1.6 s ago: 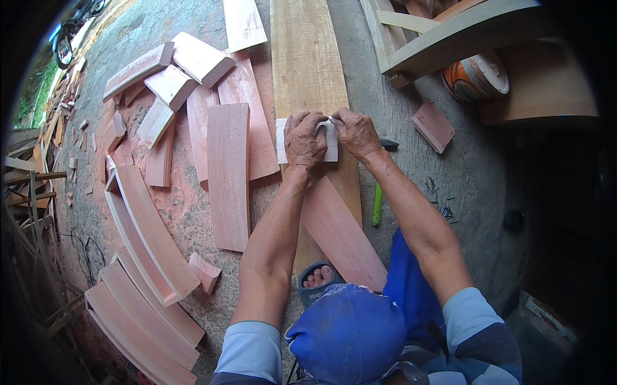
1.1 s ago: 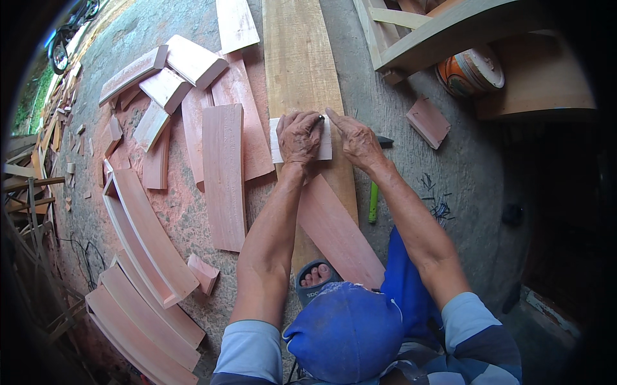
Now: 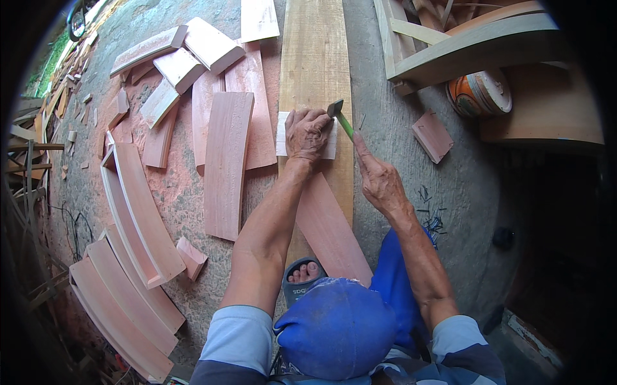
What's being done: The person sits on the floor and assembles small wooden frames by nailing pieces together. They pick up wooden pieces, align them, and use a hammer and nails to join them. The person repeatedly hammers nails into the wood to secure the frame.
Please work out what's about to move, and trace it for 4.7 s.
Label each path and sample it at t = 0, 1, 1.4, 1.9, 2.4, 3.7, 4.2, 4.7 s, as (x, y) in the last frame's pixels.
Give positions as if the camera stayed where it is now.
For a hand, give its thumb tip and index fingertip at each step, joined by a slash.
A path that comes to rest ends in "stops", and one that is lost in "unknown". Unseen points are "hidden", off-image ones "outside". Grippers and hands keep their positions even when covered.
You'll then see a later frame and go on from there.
hammer with green handle: (353, 135) (369, 153) (386, 176) stops
small pale rectangular wood block: (306, 135) (299, 132) (310, 129) (307, 123) (306, 117) stops
small dark nail: (330, 118) (335, 109) stops
small dark nail: hidden hidden hidden (419, 208) (434, 202) (349, 130) (342, 121) (332, 129)
left hand: (330, 122)/(330, 115) (317, 125)/(312, 103) (327, 157)/(325, 116) (325, 149)/(323, 111) (328, 143)/(322, 106) (326, 134)/(327, 123) (328, 134)/(330, 128) (332, 134)/(332, 129)
right hand: (363, 161)/(359, 131) (366, 165)/(375, 147) (438, 197)/(438, 196) (429, 207)/(430, 207) (433, 199)/(433, 198) (353, 131)/(351, 124) (343, 126)/(345, 114) (350, 135)/(356, 122)

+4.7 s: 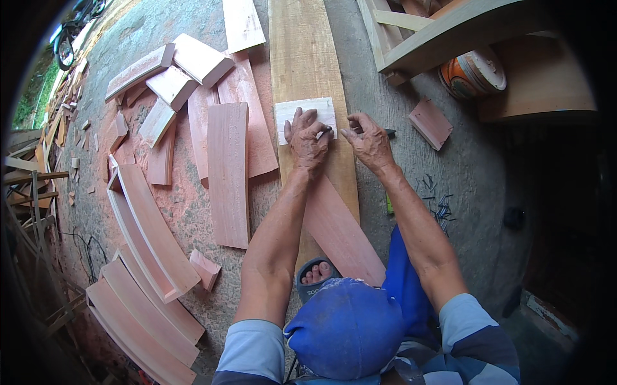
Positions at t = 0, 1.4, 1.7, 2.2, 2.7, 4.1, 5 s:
hammer with green handle: (388, 173) (359, 141) (351, 141) (399, 165) (391, 165) stops
small dark nail: (329, 130) (328, 127) hidden hidden hidden (278, 112) (278, 112)
left hand: (330, 135)/(329, 129) (326, 133)/(326, 120) (321, 134)/(321, 121) (305, 144)/(321, 124) (322, 132)/(300, 96) (320, 132)/(319, 127) (325, 134)/(326, 128)
right hand: (347, 133)/(351, 120) (367, 163)/(363, 133) (361, 169)/(354, 139) (393, 166)/(394, 153) (435, 193)/(438, 193) (336, 127)/(338, 124) (343, 129)/(340, 117)

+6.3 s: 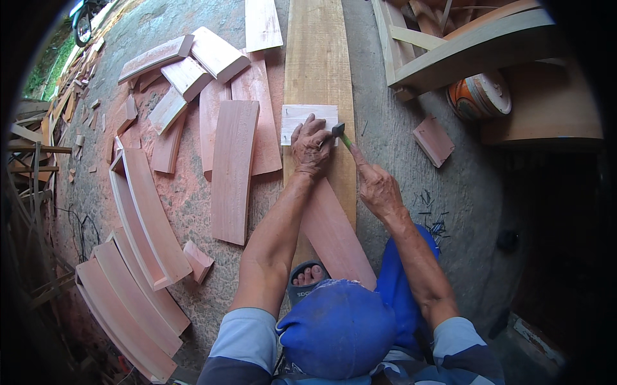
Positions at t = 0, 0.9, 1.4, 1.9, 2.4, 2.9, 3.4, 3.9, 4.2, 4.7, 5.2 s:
hammer with green handle: (353, 150) (350, 172) (373, 181) (373, 181) (373, 181) (373, 181) (373, 181) (373, 181) (373, 180) (366, 123) (354, 116)
left hand: (332, 141)/(332, 136) (312, 136)/(322, 127) (306, 132)/(314, 122) (314, 126)/(318, 116) (323, 120)/(324, 111) (323, 118)/(324, 109) (322, 119)/(324, 112) (328, 116)/(326, 110) stops
right hand: (366, 174)/(355, 145) (349, 173)/(352, 155) (398, 179)/(396, 175) (434, 216)/(436, 217) (427, 188)/(430, 184) (341, 114)/(341, 110) (336, 113)/(337, 111) (341, 119)/(332, 107) (373, 172)/(383, 154) (364, 142)/(370, 115) (360, 146)/(353, 112)

